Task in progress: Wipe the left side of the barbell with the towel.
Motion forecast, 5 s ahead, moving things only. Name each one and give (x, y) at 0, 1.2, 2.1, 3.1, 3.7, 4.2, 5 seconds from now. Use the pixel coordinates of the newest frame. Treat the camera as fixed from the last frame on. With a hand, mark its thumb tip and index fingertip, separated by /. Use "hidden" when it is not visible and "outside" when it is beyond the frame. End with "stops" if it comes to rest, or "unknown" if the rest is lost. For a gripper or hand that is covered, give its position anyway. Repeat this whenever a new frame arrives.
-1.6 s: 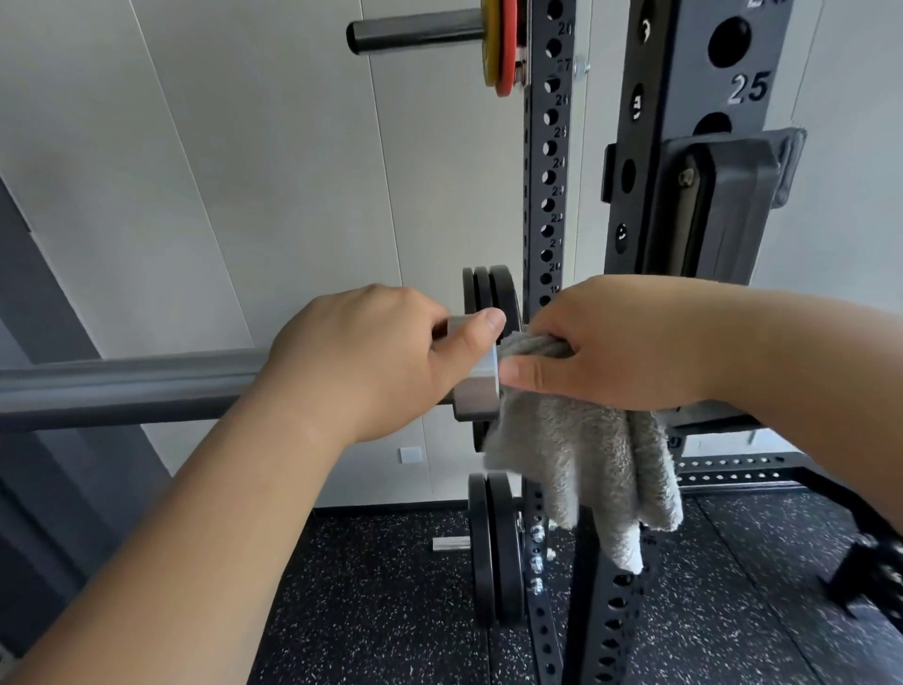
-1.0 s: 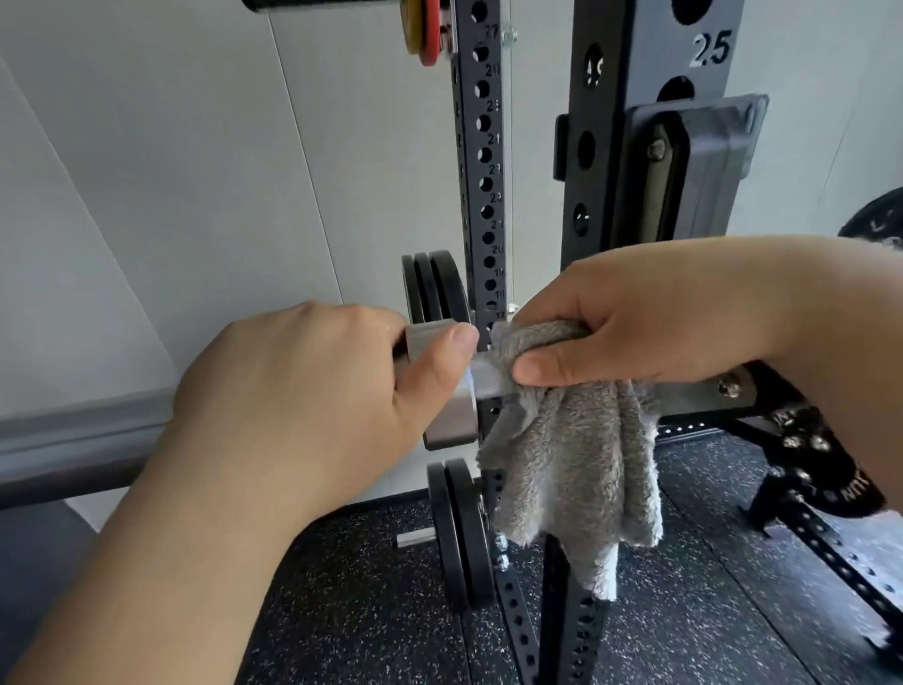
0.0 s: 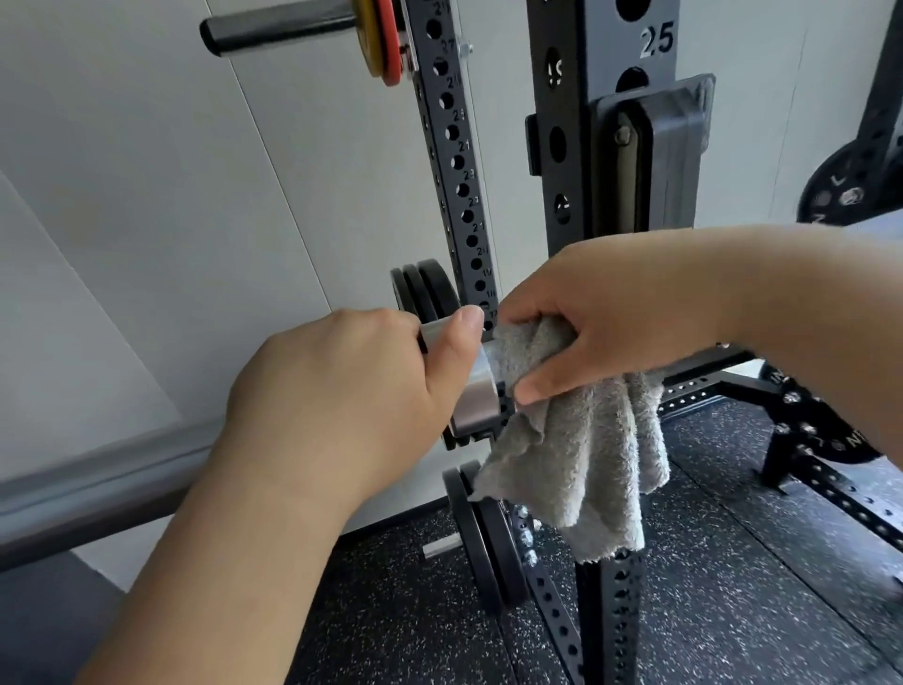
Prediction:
grey towel: (581, 431) (591, 417) (587, 417) (628, 431) (653, 471) (648, 533) (617, 413)
silver barbell: (473, 379) (466, 364) (480, 369) (520, 355) (538, 349) (549, 346) (575, 332)
left hand: (473, 307)/(400, 384) (484, 348)/(404, 388) (459, 319)/(414, 358) (460, 317)/(420, 352) (456, 318)/(409, 366) (459, 318)/(412, 357) (467, 297)/(435, 358)
right hand: (506, 390)/(541, 366) (500, 337)/(535, 362) (499, 319)/(555, 351) (554, 370)/(583, 353) (564, 358)/(581, 333) (599, 352)/(574, 330) (666, 349)/(642, 289)

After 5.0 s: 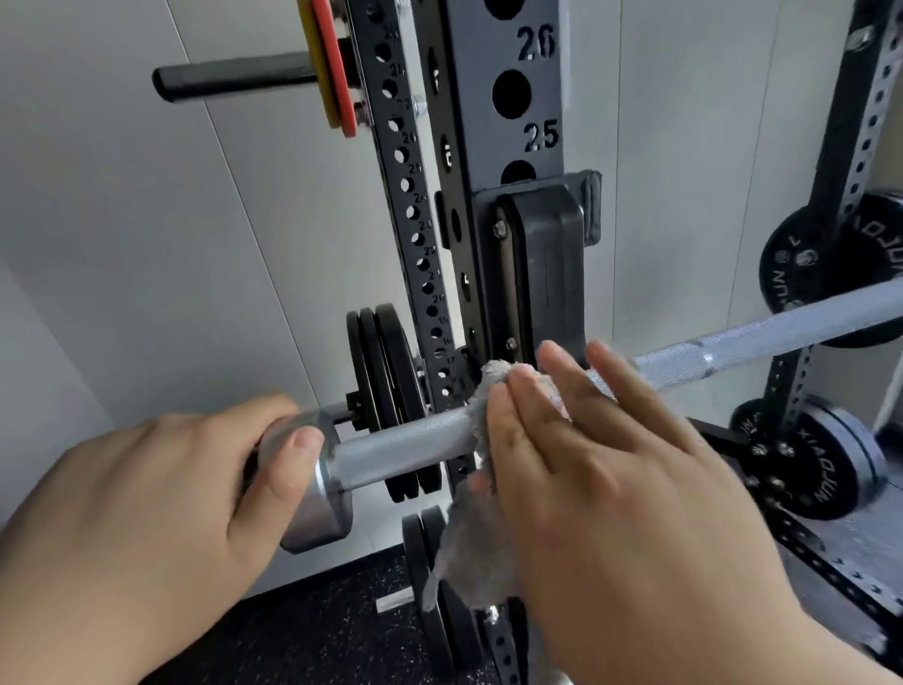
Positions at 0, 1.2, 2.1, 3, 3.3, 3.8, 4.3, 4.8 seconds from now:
grey towel: (480, 530) (791, 482) (719, 458) (720, 452) (717, 445) (728, 449) (757, 462) (722, 454)
silver barbell: (437, 438) (520, 411) (531, 407) (567, 398) (566, 397) (592, 390) (638, 379) (620, 381)
left hand: (294, 409)/(285, 459) (436, 461)/(387, 470) (510, 438)/(422, 465) (541, 440)/(469, 440) (551, 424)/(474, 430) (529, 413)/(473, 433) (559, 364)/(503, 439) (565, 334)/(484, 422)
right hand: (532, 461)/(525, 385) (580, 324)/(631, 324) (576, 357)/(569, 377) (673, 313)/(657, 349) (683, 313)/(672, 349) (716, 341)/(668, 328) (717, 317)/(694, 338) (688, 350)/(667, 322)

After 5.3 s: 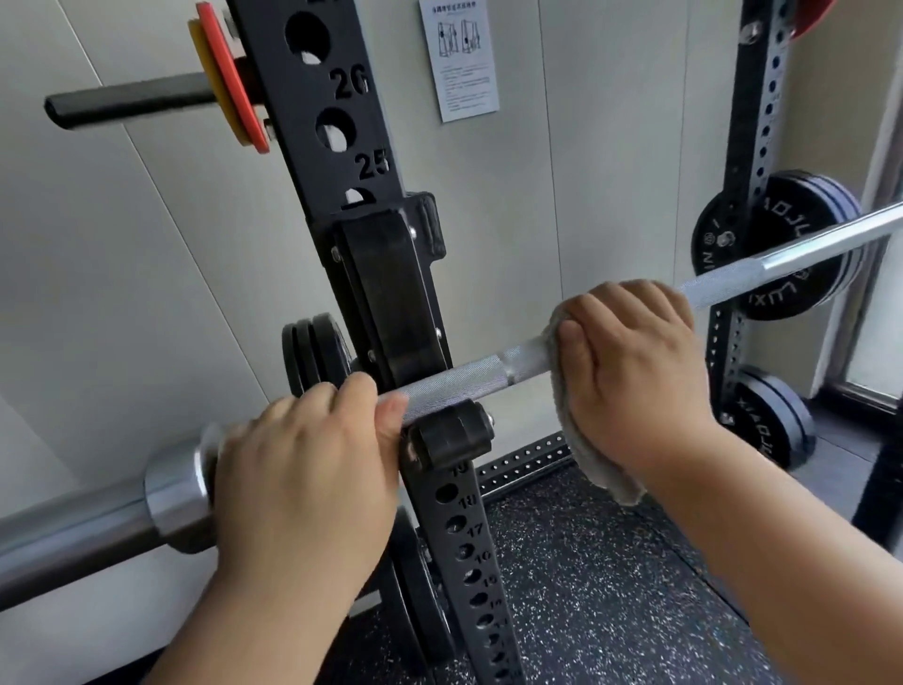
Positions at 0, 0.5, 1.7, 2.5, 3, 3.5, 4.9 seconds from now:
grey towel: (581, 438) (578, 469) (603, 440) (687, 396) (702, 430) (667, 432) (696, 360)
silver barbell: (473, 379) (467, 380) (498, 370) (618, 321) (606, 328) (593, 330) (623, 320)
left hand: (385, 387)/(358, 437) (380, 341)/(353, 419) (394, 325)/(402, 347) (580, 304)/(569, 348) (585, 296)/(567, 349) (586, 304)/(553, 347) (605, 325)/(566, 327)
right hand: (578, 309)/(569, 322) (512, 322)/(532, 352) (563, 307)/(565, 331) (657, 263)/(657, 294) (631, 297)/(617, 309) (623, 316)/(607, 311) (677, 247)/(696, 282)

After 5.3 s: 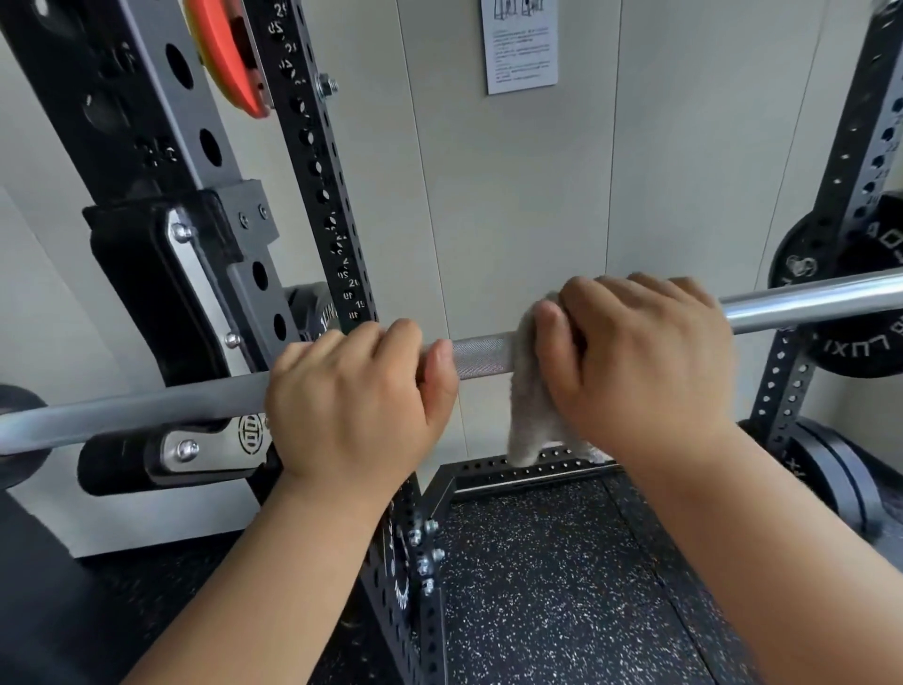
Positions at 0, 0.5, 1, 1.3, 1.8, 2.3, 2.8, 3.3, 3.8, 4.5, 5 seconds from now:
grey towel: (533, 403) (546, 431) (524, 482) (552, 441) (624, 439) (839, 405) outside outside outside outside outside
silver barbell: (480, 356) (487, 355) (454, 360) (480, 358) (554, 346) (790, 302) outside outside outside outside outside
left hand: (425, 324)/(400, 368) (427, 310)/(392, 381) (405, 332)/(396, 370) (407, 331)/(397, 381) (433, 325)/(428, 373) (811, 276)/(755, 311) (902, 238)/(843, 309) outside outside outside outside
right hand: (553, 290)/(580, 329) (566, 283)/(581, 325) (509, 324)/(519, 342) (558, 325)/(577, 330) (619, 344)/(606, 309) (825, 282)/(818, 299) outside outside outside outside outside

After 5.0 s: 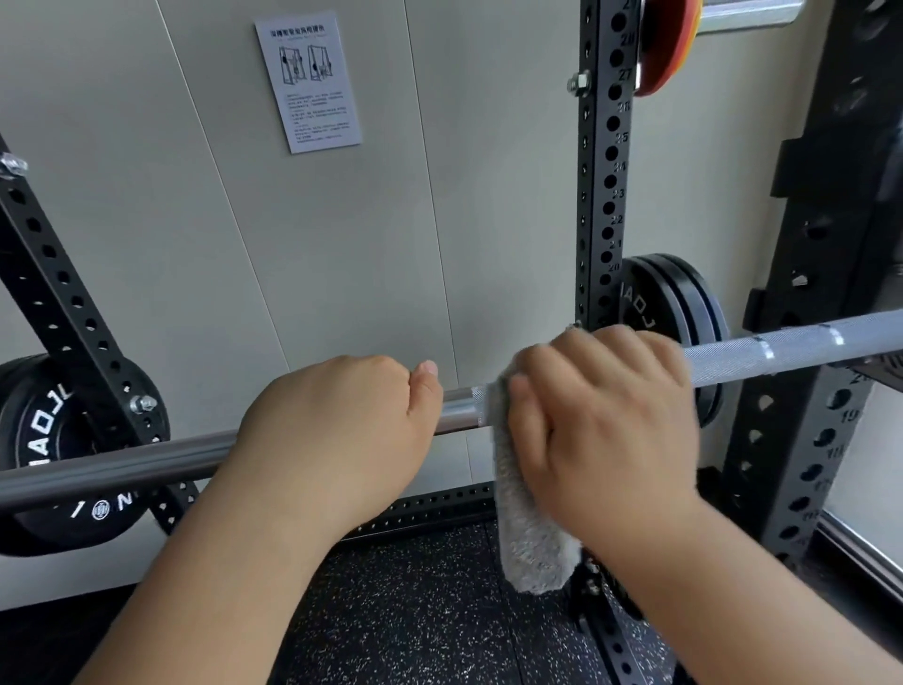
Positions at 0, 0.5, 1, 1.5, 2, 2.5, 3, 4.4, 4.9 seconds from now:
grey towel: (529, 516) (511, 525) (520, 508) (539, 489) (514, 509) (504, 504) (548, 461) (711, 482) (708, 502)
silver barbell: (460, 410) (451, 408) (471, 407) (465, 407) (481, 402) (472, 403) (490, 404) (588, 382) (608, 379)
left hand: (428, 343)/(377, 416) (438, 385)/(402, 424) (449, 349)/(396, 407) (468, 416)/(420, 407) (444, 354)/(406, 430) (442, 351)/(401, 433) (444, 352)/(406, 438) (475, 360)/(466, 419) (556, 376)/(522, 383)
right hand: (520, 368)/(529, 380) (508, 394)/(514, 373) (484, 405)/(519, 388) (540, 337)/(571, 379) (523, 366)/(537, 384) (492, 402)/(523, 395) (578, 329)/(612, 372) (706, 312)/(708, 349) (704, 324)/(702, 351)

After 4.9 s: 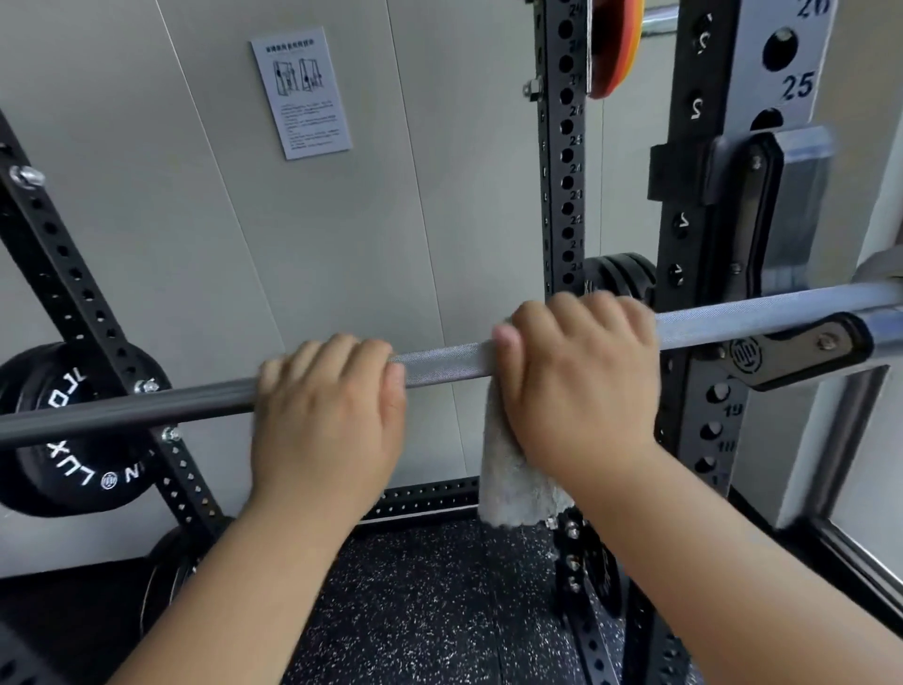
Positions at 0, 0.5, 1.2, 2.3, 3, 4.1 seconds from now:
grey towel: (514, 473) (507, 476) (551, 446) (639, 428) (644, 419) (622, 431)
silver barbell: (444, 364) (465, 360) (492, 358) (526, 353) (610, 338) (596, 341)
left hand: (382, 359)/(374, 367) (417, 342)/(401, 374) (457, 364)/(437, 357) (510, 375)/(462, 347) (577, 312)/(523, 365) (564, 320)/(531, 369)
right hand: (512, 317)/(534, 342) (496, 358)/(514, 335) (567, 310)/(580, 340) (660, 279)/(674, 320) (669, 310)/(668, 319) (645, 324)/(639, 321)

